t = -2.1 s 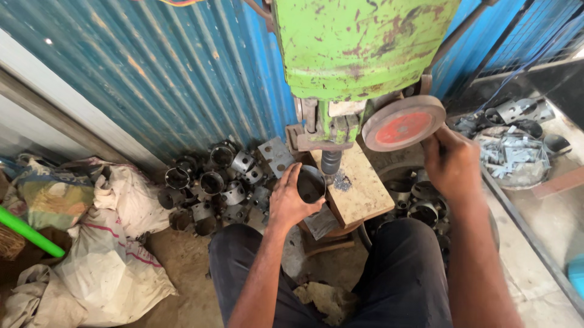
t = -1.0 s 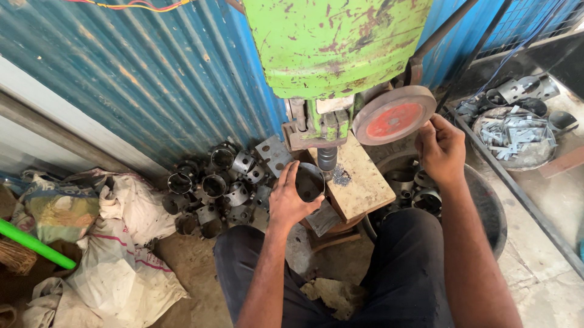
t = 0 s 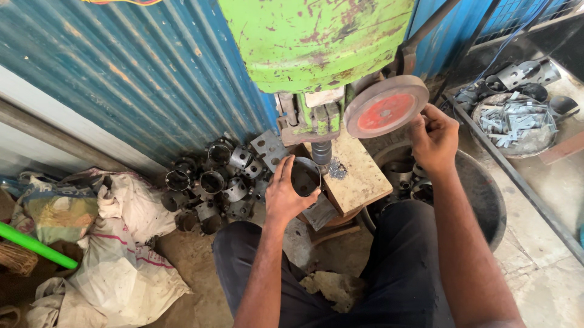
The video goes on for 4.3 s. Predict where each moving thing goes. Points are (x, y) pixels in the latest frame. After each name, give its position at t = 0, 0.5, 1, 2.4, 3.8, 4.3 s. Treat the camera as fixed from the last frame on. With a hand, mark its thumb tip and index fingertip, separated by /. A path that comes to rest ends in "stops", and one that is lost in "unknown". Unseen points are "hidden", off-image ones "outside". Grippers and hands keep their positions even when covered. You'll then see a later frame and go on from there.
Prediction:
right hand: (410, 108)/(405, 101) (411, 108)/(405, 104) (414, 108)/(406, 105) (439, 106)/(431, 91) (440, 105)/(432, 92) (429, 113)/(422, 101)

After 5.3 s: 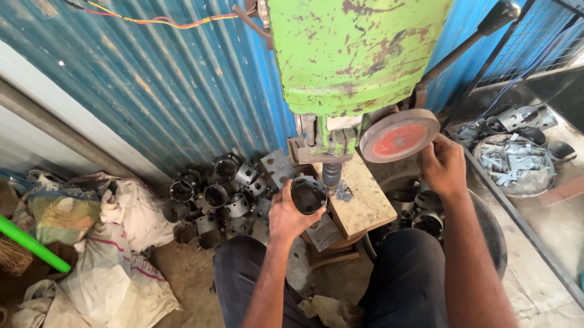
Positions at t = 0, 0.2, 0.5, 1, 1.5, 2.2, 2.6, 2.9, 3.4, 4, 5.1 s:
left hand: (322, 211)/(289, 178) (322, 212)/(290, 179) (321, 212)/(288, 180) (322, 211)/(290, 176) (322, 210)/(289, 175) (326, 210)/(291, 173) (327, 210)/(287, 176) (315, 228)/(300, 174) (325, 211)/(290, 175) stops
right hand: (423, 137)/(416, 149) (423, 136)/(415, 149) (422, 137)/(413, 143) (421, 135)/(414, 144) (419, 134)/(411, 144) (414, 127)/(406, 146) (476, 120)/(461, 114) (471, 109)/(458, 108) (452, 129)/(448, 117) stops

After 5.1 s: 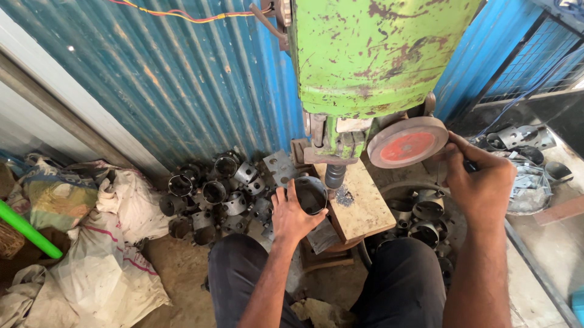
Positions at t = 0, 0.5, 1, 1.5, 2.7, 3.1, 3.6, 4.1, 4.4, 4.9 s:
right hand: (452, 145)/(451, 131) (434, 155)/(437, 138) (442, 153)/(420, 158) (430, 150)/(421, 167) (432, 148)/(424, 165) (432, 149)/(424, 164) (430, 150)/(422, 167) (426, 152)/(418, 163) (430, 153)/(420, 167) (428, 151)/(413, 159)

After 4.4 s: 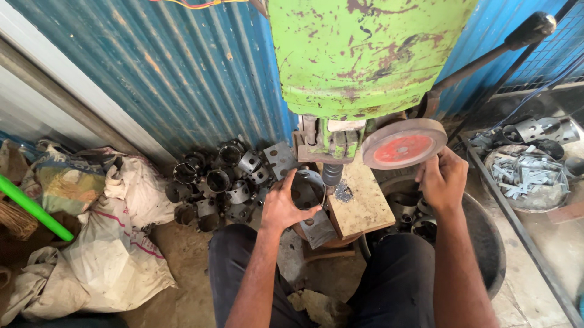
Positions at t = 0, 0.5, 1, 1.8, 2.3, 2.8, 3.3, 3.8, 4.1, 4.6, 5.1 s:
left hand: (316, 209)/(292, 168) (316, 209)/(293, 168) (324, 199)/(282, 170) (318, 205)/(290, 166) stops
right hand: (432, 148)/(421, 162) (431, 145)/(415, 153) (498, 119)/(482, 116) (483, 116)/(475, 113) (463, 141)/(463, 130) (448, 153)/(451, 142) (455, 151)/(441, 141) (462, 141)/(447, 115) (456, 148)/(446, 153) (434, 148)/(427, 152) (429, 148)/(426, 147)

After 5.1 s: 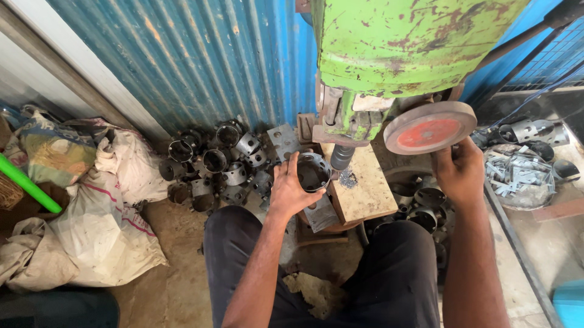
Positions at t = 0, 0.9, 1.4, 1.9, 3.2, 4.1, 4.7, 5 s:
drill press feed lever with black grips: (455, 90) (458, 94) (458, 91) (457, 92) (445, 97) (439, 97) (438, 91) (438, 86)
right hand: (439, 139)/(436, 138) (445, 142)/(440, 144) (444, 141)/(438, 140) (443, 143)/(436, 142) (440, 150)/(432, 156) (433, 146)/(429, 159) (434, 144)/(424, 138) (433, 137)/(423, 145)

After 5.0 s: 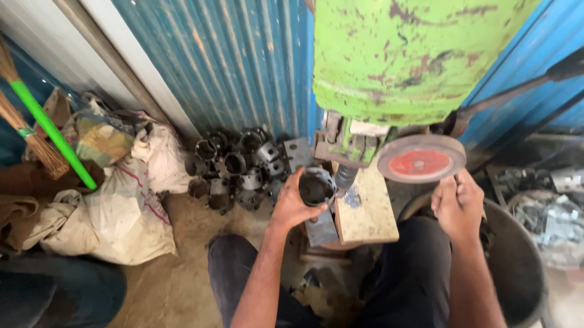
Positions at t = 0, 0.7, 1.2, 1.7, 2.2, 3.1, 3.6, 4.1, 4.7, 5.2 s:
perforated steel collar with studs: (316, 187) (315, 186) (317, 187) (317, 190) (305, 191) hidden hidden hidden (252, 158) (252, 158)
drill press feed lever with black grips: (458, 122) (453, 118) (460, 121) (469, 122) (464, 119) (440, 127) (429, 128) (435, 133) (456, 129) (460, 126)
perforated steel collar with studs: hidden hidden hidden hidden hidden hidden (460, 270) (484, 258) (364, 215) (365, 210)
left hand: (326, 204)/(302, 163) (327, 203)/(302, 160) (328, 207)/(302, 163) (287, 169)/(291, 161) (289, 184)/(284, 180) (425, 221)/(432, 197) (439, 237)/(442, 213) (458, 252)/(452, 206) (485, 250)/(468, 205) (486, 264)/(452, 193)
right hand: (448, 172)/(437, 178) (446, 169)/(435, 177) (471, 195)/(473, 178) (487, 189)/(477, 176) (511, 173)/(493, 178) (499, 248)/(482, 195) (429, 258)/(439, 259) (461, 246)/(501, 259) (384, 208)/(384, 207) (513, 169)/(491, 142)

